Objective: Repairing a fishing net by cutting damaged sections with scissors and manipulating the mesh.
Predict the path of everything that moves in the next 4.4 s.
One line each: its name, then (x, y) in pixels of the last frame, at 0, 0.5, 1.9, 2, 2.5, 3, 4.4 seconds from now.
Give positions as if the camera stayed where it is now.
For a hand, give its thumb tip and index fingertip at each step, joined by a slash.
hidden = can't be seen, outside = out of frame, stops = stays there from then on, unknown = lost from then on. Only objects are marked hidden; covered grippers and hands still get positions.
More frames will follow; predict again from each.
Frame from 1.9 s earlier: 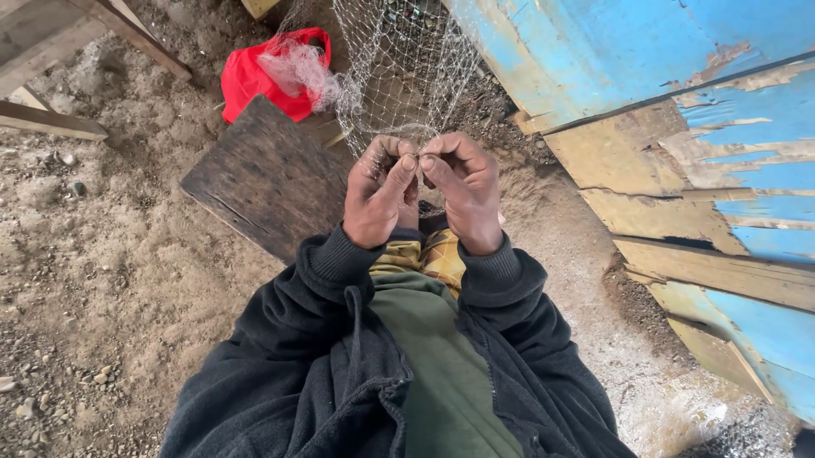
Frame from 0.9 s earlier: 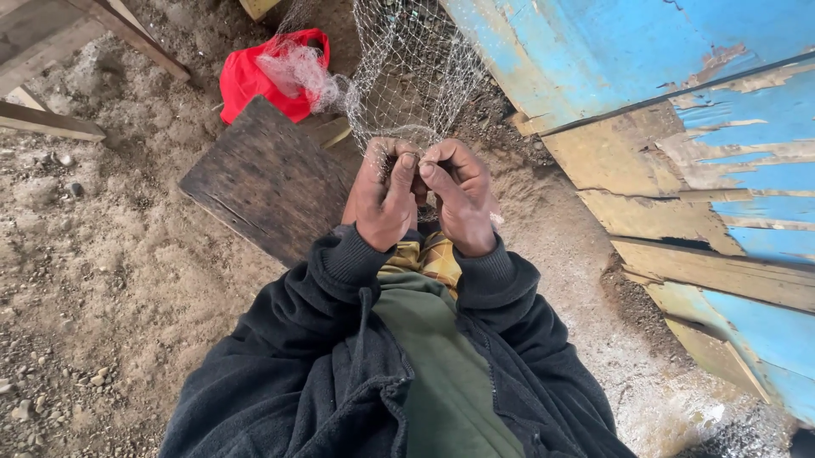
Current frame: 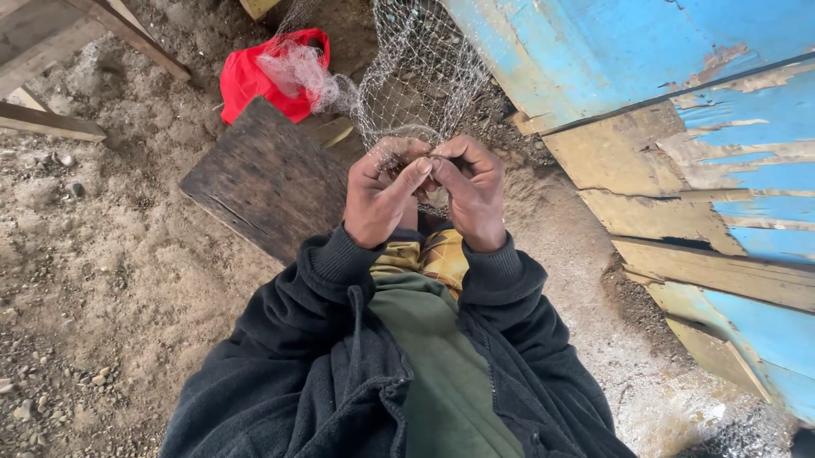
white mesh fishing net: (418, 79) (415, 80) (406, 83) (405, 82) (406, 38) (445, 29) (475, 11)
left hand: (418, 162)/(420, 149) (412, 157)/(420, 162) (407, 157)/(410, 154) (407, 159)/(410, 156) (403, 155)/(404, 153) (441, 194)/(446, 162) (464, 190)/(459, 167)
right hand: (439, 156)/(443, 156) (427, 162)/(427, 162) (433, 247)/(419, 243) (432, 226)/(403, 213) (451, 155)/(443, 156) (505, 158)/(497, 156) (457, 185)/(462, 176)

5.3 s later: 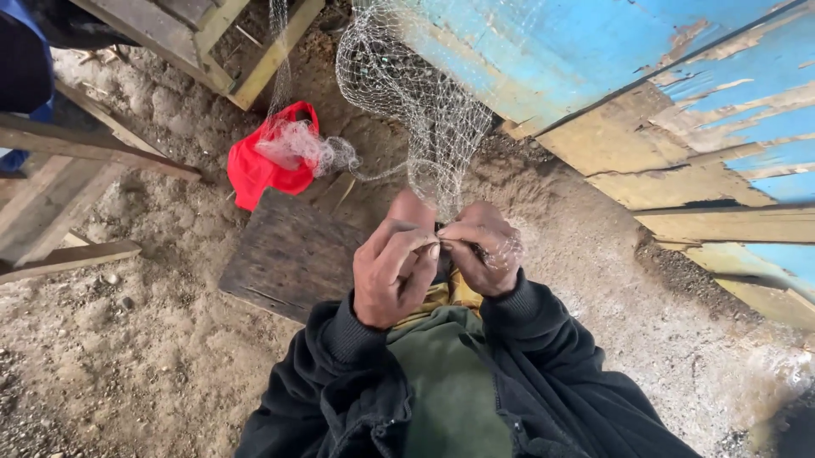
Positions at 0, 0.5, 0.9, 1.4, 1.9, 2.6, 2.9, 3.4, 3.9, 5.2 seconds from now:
white mesh fishing net: (427, 108) (425, 111) (428, 113) (424, 115) (416, 114) (405, 104) (389, 70) (400, 142) (397, 81) (438, 179)
left hand: (432, 246)/(436, 242) (433, 248)/(432, 223) (429, 244)/(430, 243) (415, 242)/(422, 228) (398, 239)/(418, 230) (394, 212)/(399, 202) (294, 263)/(257, 254) (319, 273)/(294, 265) (363, 262)/(366, 262) (382, 329)/(398, 333)
right hand: (443, 238)/(438, 231) (443, 239)/(440, 233) (440, 236)/(436, 234) (431, 233)/(425, 235) (418, 229)/(423, 234) (405, 218)/(409, 216) (447, 181)/(452, 175) (436, 92)/(454, 98) (520, 131)/(522, 135) (533, 184)/(530, 209)

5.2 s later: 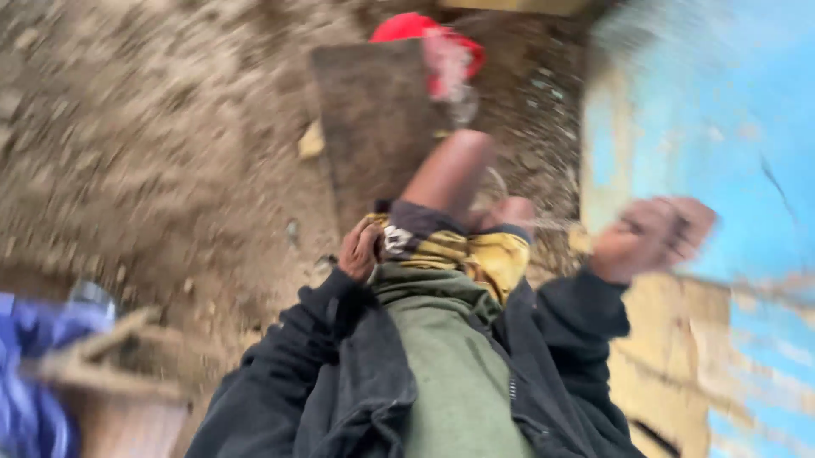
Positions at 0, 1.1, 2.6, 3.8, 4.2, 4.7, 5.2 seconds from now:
white mesh fishing net: (599, 127) (634, 140) (642, 138) (621, 107) (607, 94) (622, 117) (638, 157)
left hand: (377, 224)/(381, 242) (516, 212)/(528, 209) (567, 226)/(571, 228) (472, 232)/(476, 207) (474, 231)/(476, 212) (471, 226)/(472, 209) (458, 207)/(465, 197)
right hand: (662, 205)/(633, 224) (573, 220)/(579, 215) (572, 228)/(570, 223) (595, 209)/(600, 213) (608, 207)/(610, 210) (636, 220)/(630, 222) (645, 245)/(641, 250)

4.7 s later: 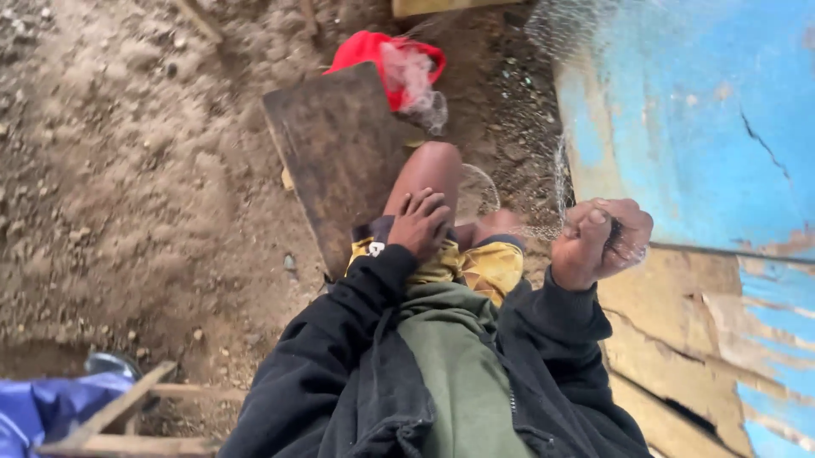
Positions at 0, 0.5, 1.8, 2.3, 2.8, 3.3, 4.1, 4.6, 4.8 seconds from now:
white mesh fishing net: (567, 102) (597, 136) (586, 41) (598, 42) (598, 35) (613, 82) (604, 76) (605, 56) (593, 44)
left hand: (450, 227)/(449, 209) (433, 211)/(438, 199) (341, 77)/(333, 86) (338, 68)/(333, 76) (343, 68)/(335, 82) (342, 56)/(330, 75) stops
right hand: (600, 206)/(595, 210) (619, 227)/(616, 232) (596, 139)/(595, 147) (559, 142)/(558, 145) (579, 177)/(578, 182) (586, 220)/(588, 220) (571, 204)/(572, 204) (528, 177)/(528, 178) (528, 176)/(528, 177)

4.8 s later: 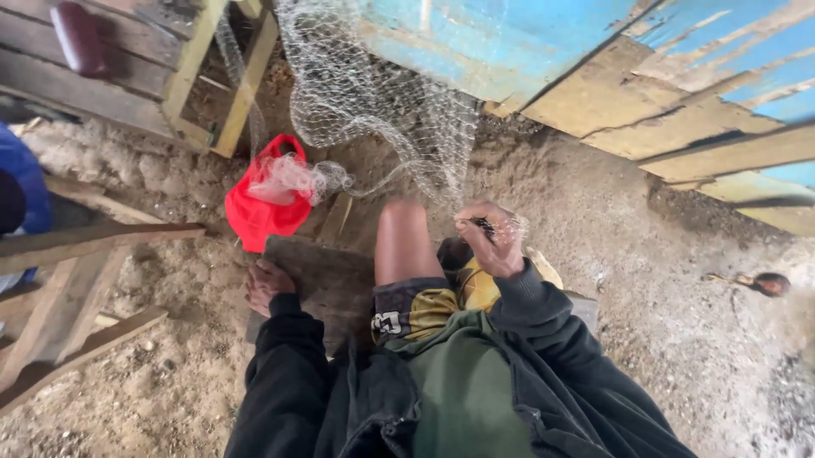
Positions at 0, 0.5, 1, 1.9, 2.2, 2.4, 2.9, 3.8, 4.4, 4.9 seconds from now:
white mesh fishing net: (388, 102) (407, 97) (420, 105) (424, 82) (447, 113) (477, 132) (473, 72) (446, 90) (468, 77) (461, 109)
green-handled scissors: hidden hidden hidden (409, 240) (472, 331) (484, 347) (480, 335) (481, 378) (458, 369) (448, 354)
left hand: (256, 253)/(261, 265) (11, 216)/(23, 182) outside/(13, 133) (379, 266)/(387, 257) (451, 292)/(453, 303) (484, 318)/(482, 324) (483, 340)/(484, 335) (468, 374)/(481, 363) (440, 377)/(461, 356) (448, 368)/(457, 354)
right hand: (455, 218)/(455, 218) (475, 214)/(475, 213) (489, 219)/(488, 215) (533, 200)/(530, 203) (570, 212)/(558, 209) (576, 227)/(569, 225) (559, 218)/(560, 216) (528, 219)/(536, 215) (536, 216)/(531, 205) (530, 227)/(523, 214)

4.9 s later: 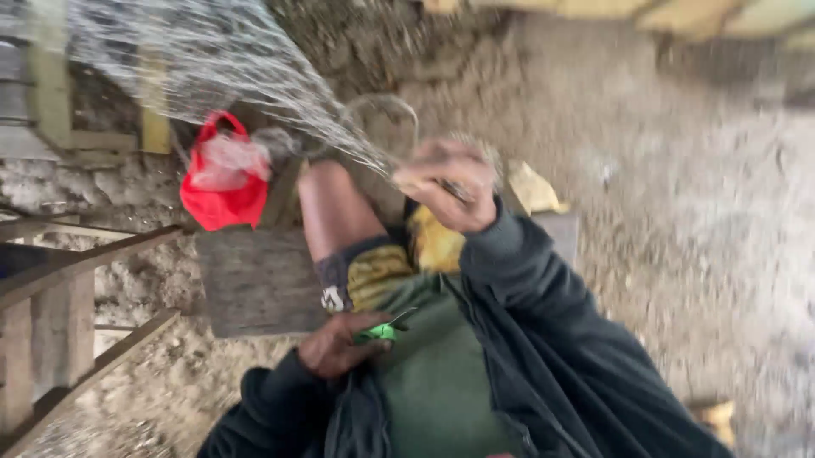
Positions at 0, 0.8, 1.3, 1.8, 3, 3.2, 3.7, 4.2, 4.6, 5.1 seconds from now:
white mesh fishing net: (242, 70) (242, 92) (136, 66) (144, 79) (78, 98) (56, 84) (16, 130) outside (154, 72) (162, 78)
green-handled scissors: (386, 328) (357, 280) (352, 263) (338, 258) (307, 246) (304, 245) (314, 254) (275, 227) (288, 244) (285, 227)
left hand: (388, 343)/(397, 326) (372, 295)/(345, 250) (360, 277)/(333, 243) (363, 273)/(337, 238) (285, 373)/(274, 366) (281, 343)/(269, 338) (282, 253)/(268, 258) (282, 215)/(266, 219) (301, 250)/(270, 224) (290, 240)/(271, 207)
right hand: (401, 185)/(388, 172) (372, 208)/(360, 207) (351, 212)/(330, 213) (347, 227)/(334, 224) (249, 290)/(232, 272) (249, 287)/(220, 279) (193, 261)/(177, 282) (300, 82)/(289, 61) (302, 181)/(286, 181) (313, 187)/(306, 193)

